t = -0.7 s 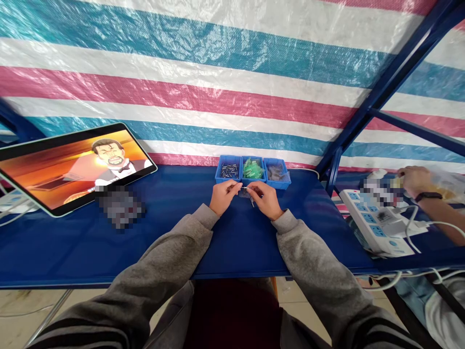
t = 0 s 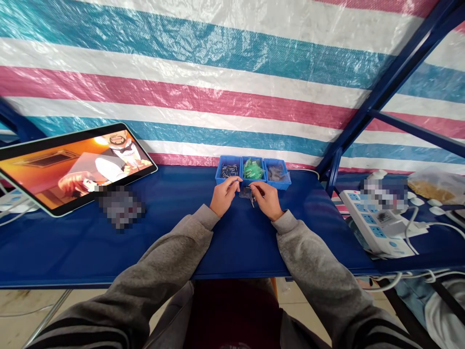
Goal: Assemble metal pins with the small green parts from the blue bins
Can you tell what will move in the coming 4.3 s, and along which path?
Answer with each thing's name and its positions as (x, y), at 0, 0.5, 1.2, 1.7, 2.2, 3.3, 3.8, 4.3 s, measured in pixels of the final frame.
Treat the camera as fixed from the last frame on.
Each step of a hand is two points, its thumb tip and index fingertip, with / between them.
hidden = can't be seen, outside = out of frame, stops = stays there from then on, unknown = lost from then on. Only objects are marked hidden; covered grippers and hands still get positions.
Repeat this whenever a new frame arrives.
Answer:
left hand: (239, 183)/(242, 182) (243, 187)/(243, 186) (245, 188)/(244, 189) (244, 187)/(243, 187) (246, 186)/(244, 186) (237, 183)/(239, 182) (241, 193)/(243, 194) (245, 195)/(247, 194)
right hand: (252, 186)/(248, 188) (246, 192)/(244, 191) (251, 186)/(250, 193) (249, 187)/(249, 190) (250, 187)/(248, 191) (247, 201)/(254, 203) (253, 203)/(253, 204) (251, 202)/(251, 202)

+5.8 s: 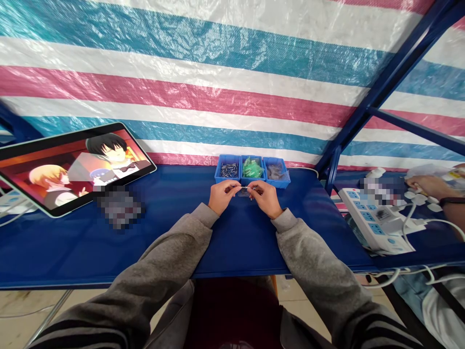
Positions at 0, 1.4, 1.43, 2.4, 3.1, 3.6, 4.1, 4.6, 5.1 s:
left hand: (241, 186)/(240, 187) (246, 190)/(244, 190) (246, 190)/(244, 190) (241, 187)/(244, 184) (241, 183)/(235, 188) (243, 187)/(242, 183) (243, 186)/(242, 184) (244, 186)/(243, 186) (234, 175)/(235, 168)
right hand: (247, 189)/(247, 190) (248, 185)/(249, 195) (248, 185)/(248, 195) (243, 192)/(243, 194) (249, 185)/(251, 201) (248, 186)/(247, 191) (245, 190)/(245, 193) (247, 187)/(246, 195) (250, 186)/(250, 193)

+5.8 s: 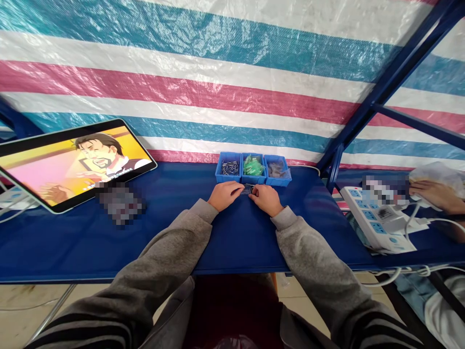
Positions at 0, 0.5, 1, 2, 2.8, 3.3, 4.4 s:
right hand: (250, 196)/(254, 196) (253, 193)/(254, 195) (250, 188)/(249, 190) (248, 185)/(248, 184) (250, 182)/(250, 187) (252, 180)/(251, 190) (256, 178)/(251, 185)

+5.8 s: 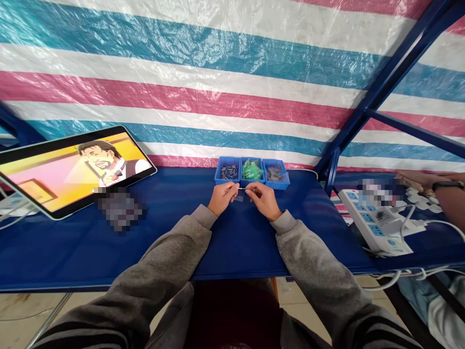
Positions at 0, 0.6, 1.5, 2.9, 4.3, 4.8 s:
bunch of metal pins: (243, 189) (244, 190) (243, 190) (250, 192) stops
small clear plastic bag: (239, 198) (239, 198) (239, 198) (239, 199) (242, 192) (246, 191)
left hand: (240, 185)/(235, 198) (242, 186)/(243, 188) (240, 184)/(240, 180) (242, 201)/(240, 198) (243, 189)/(240, 186) (244, 191)/(245, 189)
right hand: (246, 190)/(245, 190) (245, 189)/(247, 200) (246, 190)/(247, 194) (250, 186)/(252, 197) (245, 191)/(246, 194) (248, 188)/(250, 196)

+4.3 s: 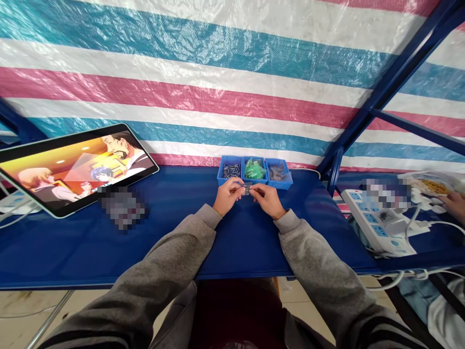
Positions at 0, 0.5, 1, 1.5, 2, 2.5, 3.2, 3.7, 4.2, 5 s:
small clear plastic bag: (246, 191) (250, 190) (250, 190) (248, 190) (248, 192) (247, 191) (276, 173) hidden hidden hidden
right hand: (249, 190)/(249, 193) (252, 187)/(253, 195) (252, 187)/(251, 192) (248, 190)/(249, 194) (247, 194)/(249, 199) (253, 188)/(249, 190) (275, 172)/(276, 172) (261, 200)/(266, 196) (260, 198)/(260, 198) (255, 190)/(256, 191)

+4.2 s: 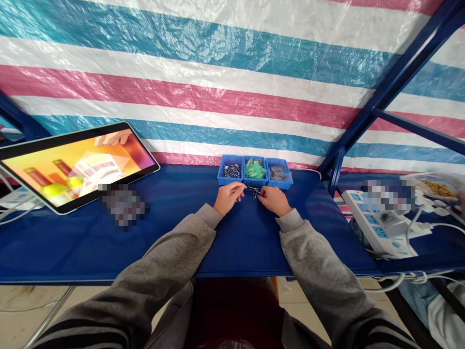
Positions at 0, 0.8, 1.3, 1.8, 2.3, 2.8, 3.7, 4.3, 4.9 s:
right hand: (260, 197)/(260, 198) (255, 190)/(256, 190) (254, 186)/(252, 189) (254, 186)/(250, 190) (249, 189)/(252, 190) (252, 185)/(254, 194) (253, 185)/(253, 193) (250, 188)/(251, 191) (250, 187)/(252, 197)

